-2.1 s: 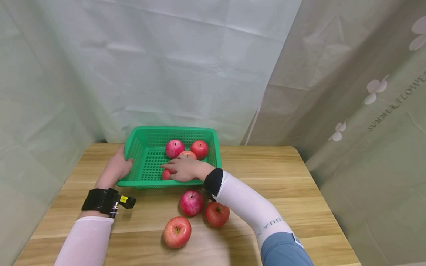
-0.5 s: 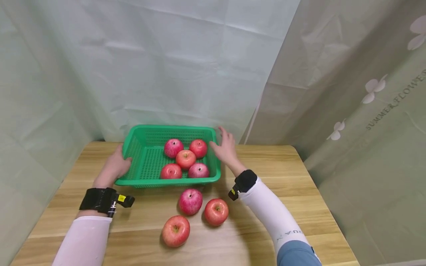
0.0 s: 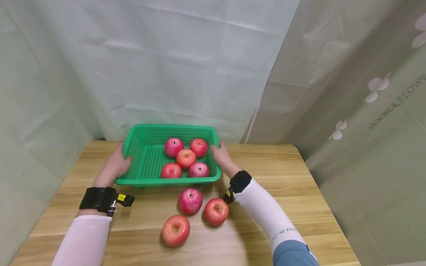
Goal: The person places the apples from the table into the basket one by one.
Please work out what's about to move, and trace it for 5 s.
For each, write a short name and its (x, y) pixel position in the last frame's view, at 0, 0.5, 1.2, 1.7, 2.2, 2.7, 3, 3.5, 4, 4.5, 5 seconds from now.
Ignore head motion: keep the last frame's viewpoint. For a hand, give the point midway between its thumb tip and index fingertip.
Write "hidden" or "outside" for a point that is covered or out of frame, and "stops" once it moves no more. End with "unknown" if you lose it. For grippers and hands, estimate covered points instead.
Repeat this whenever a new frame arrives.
left hand: (120, 150) (120, 149) (119, 146) (133, 147) (174, 220) (177, 237) (178, 238) (179, 237) (180, 236) (179, 234) (176, 232)

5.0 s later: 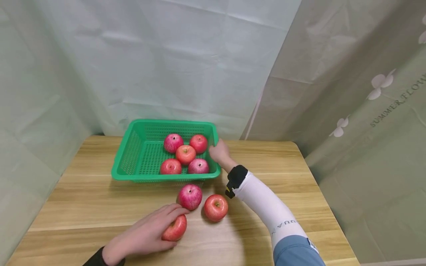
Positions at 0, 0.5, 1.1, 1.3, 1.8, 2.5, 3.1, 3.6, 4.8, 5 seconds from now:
red apple: (173, 225) (163, 211) (153, 184) (149, 170) (152, 155) (155, 150) (158, 151) (155, 154) (159, 154) (159, 153)
left hand: (176, 228) (167, 216) (154, 186) (151, 172) (152, 154) (154, 153) (157, 151) (154, 154) (156, 152) (156, 151)

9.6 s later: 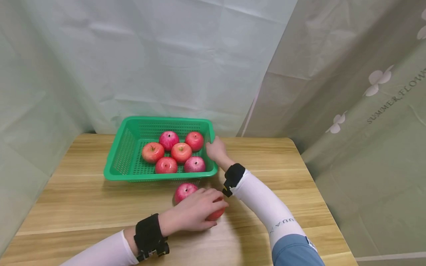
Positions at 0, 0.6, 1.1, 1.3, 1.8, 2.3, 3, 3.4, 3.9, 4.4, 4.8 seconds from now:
red apple: (213, 207) (212, 209) (213, 211) (212, 212) (212, 214) (211, 214) (212, 214) (211, 215) (213, 213) (212, 205) (200, 186)
left hand: (216, 216) (215, 219) (213, 219) (213, 220) (212, 222) (212, 222) (213, 224) (213, 225) (215, 223) (215, 213) (203, 191)

